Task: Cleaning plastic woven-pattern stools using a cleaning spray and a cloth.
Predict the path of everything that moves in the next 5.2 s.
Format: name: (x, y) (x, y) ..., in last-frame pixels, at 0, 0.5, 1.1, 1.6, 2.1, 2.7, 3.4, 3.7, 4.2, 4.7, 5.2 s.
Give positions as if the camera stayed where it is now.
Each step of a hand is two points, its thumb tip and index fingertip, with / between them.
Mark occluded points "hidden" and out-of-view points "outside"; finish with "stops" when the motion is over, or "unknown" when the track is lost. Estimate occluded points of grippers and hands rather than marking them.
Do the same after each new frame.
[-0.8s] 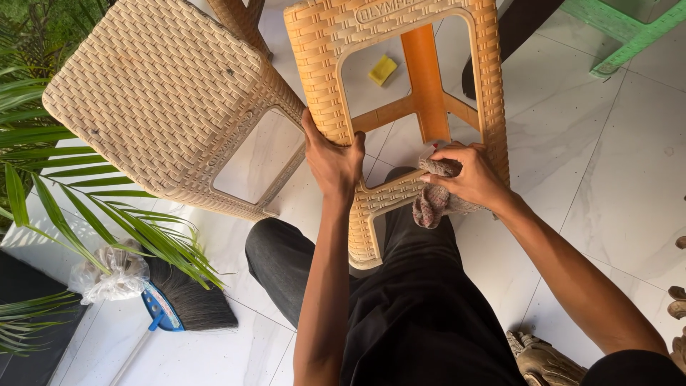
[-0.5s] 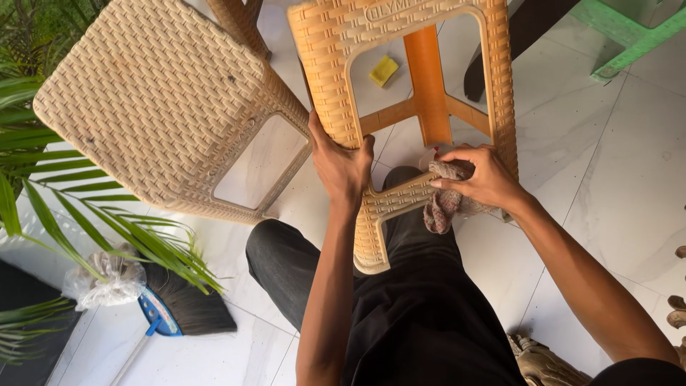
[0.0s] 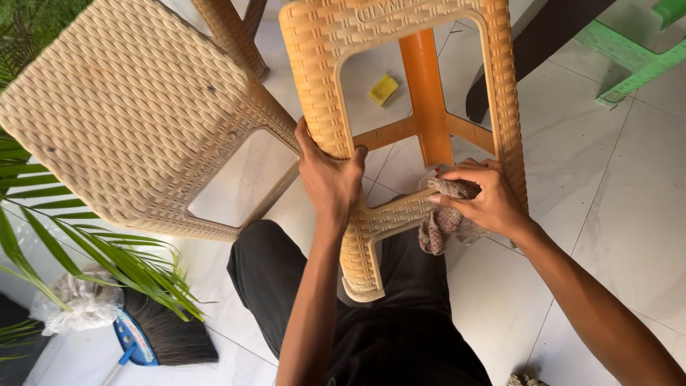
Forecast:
orange woven-pattern plastic stool: (405, 118) (415, 120) (437, 134) (433, 162) (440, 165) (459, 193) (456, 188) (448, 160) (449, 188) (445, 188) (448, 167)
beige-pink cleaning cloth: (444, 212) (448, 202) (409, 230) (430, 239) (395, 259) (397, 153) (395, 109) (368, 187) (389, 104) (380, 151) (373, 185)
left hand: (363, 147)/(303, 112) (370, 151)/(318, 119) (388, 161)/(334, 113) (390, 171)/(334, 116) (349, 167)/(348, 132) (365, 192)/(388, 207) (358, 184)/(386, 196) (380, 197)/(381, 173) (353, 191)/(383, 199) (359, 192)/(394, 206) (362, 177)/(384, 182)
right hand: (434, 199)/(443, 180) (462, 178)/(473, 170) (397, 250)/(387, 234) (416, 258)/(430, 230) (375, 261)/(354, 258) (353, 196)/(345, 192) (382, 141)/(374, 132) (347, 237)/(339, 212) (343, 130)/(350, 63) unknown

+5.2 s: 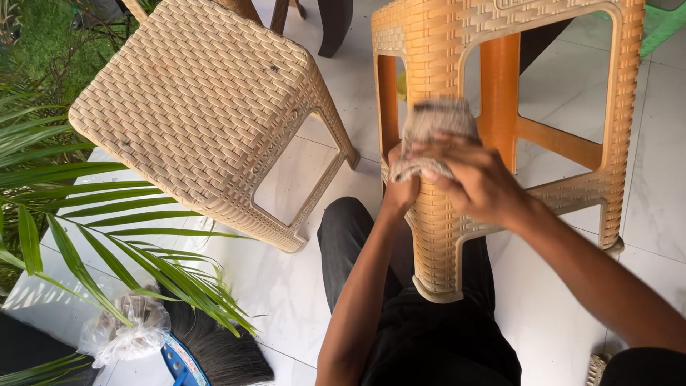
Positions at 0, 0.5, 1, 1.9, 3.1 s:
orange woven-pattern plastic stool: (498, 118) (498, 108) (504, 127) (476, 126) (502, 96)
beige-pink cleaning cloth: (434, 137) (466, 261) (528, 274) (580, 250) (564, 244)
left hand: (414, 143)/(431, 149) (410, 123)/(442, 142) (444, 144)/(461, 156) (571, 190)/(543, 188) (407, 149)/(383, 130)
right hand: (431, 171)/(416, 158) (445, 293)/(438, 276) (553, 266)/(530, 272) (499, 238)/(552, 201) (483, 210)/(480, 181)

